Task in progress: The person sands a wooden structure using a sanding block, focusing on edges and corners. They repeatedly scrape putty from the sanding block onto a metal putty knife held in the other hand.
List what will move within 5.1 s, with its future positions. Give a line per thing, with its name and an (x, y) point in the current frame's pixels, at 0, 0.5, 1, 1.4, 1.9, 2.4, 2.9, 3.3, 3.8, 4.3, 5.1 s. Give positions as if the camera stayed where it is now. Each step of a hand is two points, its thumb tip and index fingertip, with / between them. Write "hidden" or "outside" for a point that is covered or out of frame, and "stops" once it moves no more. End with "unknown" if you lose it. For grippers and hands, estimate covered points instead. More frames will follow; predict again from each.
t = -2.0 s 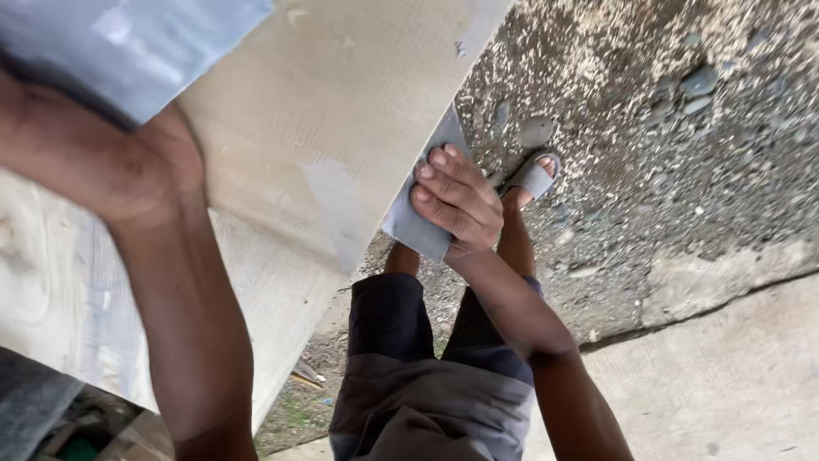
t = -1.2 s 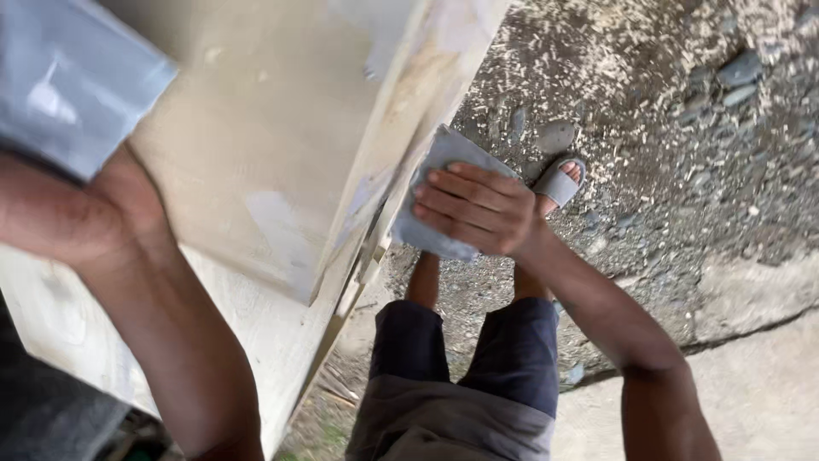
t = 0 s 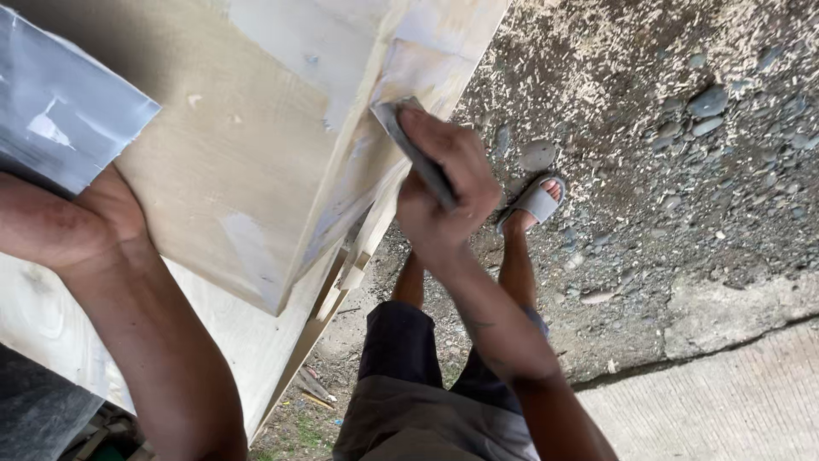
large shiny metal putty blade: (61, 105) (61, 106) (40, 121) (23, 112) (42, 119) (25, 134) (8, 173) (13, 140) outside outside outside
small dark gray scraper: (413, 151) (376, 190) (353, 215) (371, 192) (370, 200) outside (471, 44) (476, 39) outside outside (495, 13)
left hand: outside/(9, 107) (14, 140)/(25, 126) outside/(22, 111) outside outside/(22, 88) (24, 178)/(6, 138) outside outside outside outside outside
right hand: (415, 140)/(403, 127) (378, 191)/(379, 160) (355, 219)/(350, 193) (383, 193)/(371, 176) (385, 188)/(370, 164) (502, 23)/outside (472, 42)/(459, 7) (485, 41)/outside (445, 17)/outside outside (506, 22)/outside

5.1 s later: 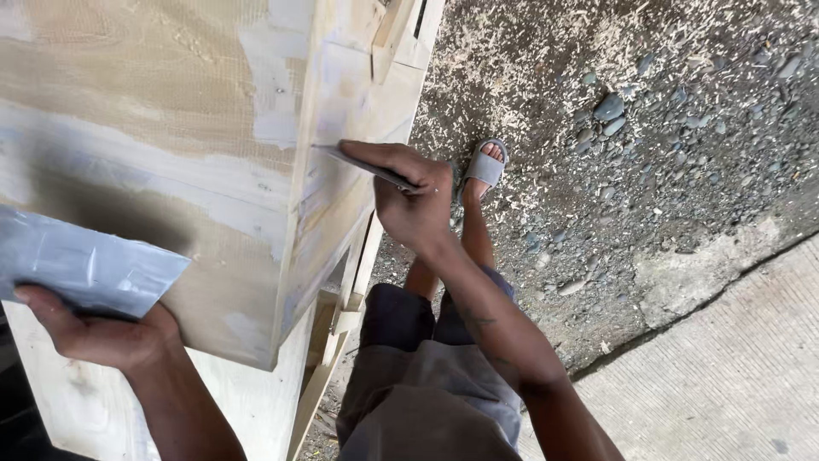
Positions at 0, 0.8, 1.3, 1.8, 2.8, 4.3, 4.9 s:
large shiny metal putty blade: (77, 262) (295, 242) (245, 210) (0, 38) (6, 70) (20, 68) (34, 60)
small dark gray scraper: (371, 168) (419, 271) (409, 289) (418, 44) (430, 37) (439, 14) (450, 4)
left hand: (20, 302)/(30, 241) (239, 286)/(265, 232) (177, 276)/(214, 224) outside outside outside outside
right hand: (382, 165)/(353, 143) (404, 291)/(411, 262) (406, 310)/(394, 296) (420, 41)/(420, 44) (427, 31)/(426, 37) (431, 15)/(434, 23) (455, 11)/(451, 11)

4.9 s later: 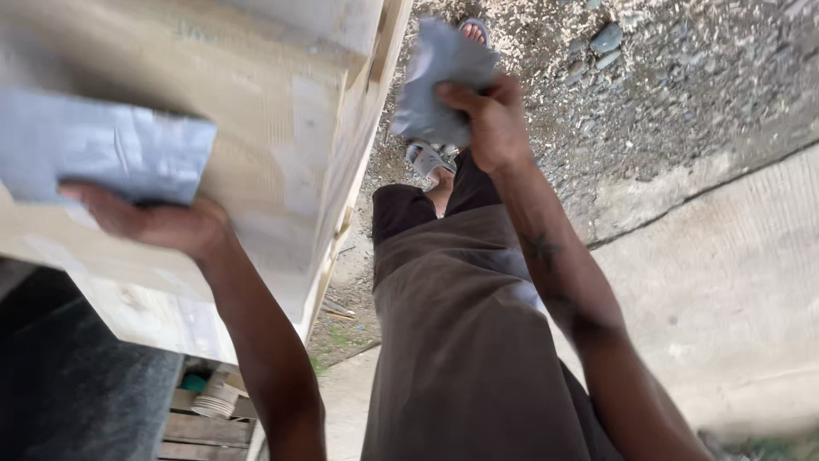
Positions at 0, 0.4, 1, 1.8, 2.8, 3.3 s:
large shiny metal putty blade: (100, 150) (185, 224) (386, 280) (321, 332) (142, 226) (134, 232)
small dark gray scraper: (444, 83) (510, 199) (428, 294) (441, 247) (337, 300) (332, 315)
left hand: (86, 207)/(66, 163) (137, 278)/(116, 226) (378, 299)/(393, 308) (316, 361)/(305, 346) (93, 261)/(88, 220) (90, 270)/(81, 227)
right hand: (448, 93)/(445, 87) (511, 204)/(511, 199) (433, 307)/(414, 304) (443, 255)/(446, 250) (337, 308)/(337, 311) (336, 321)/(333, 320)

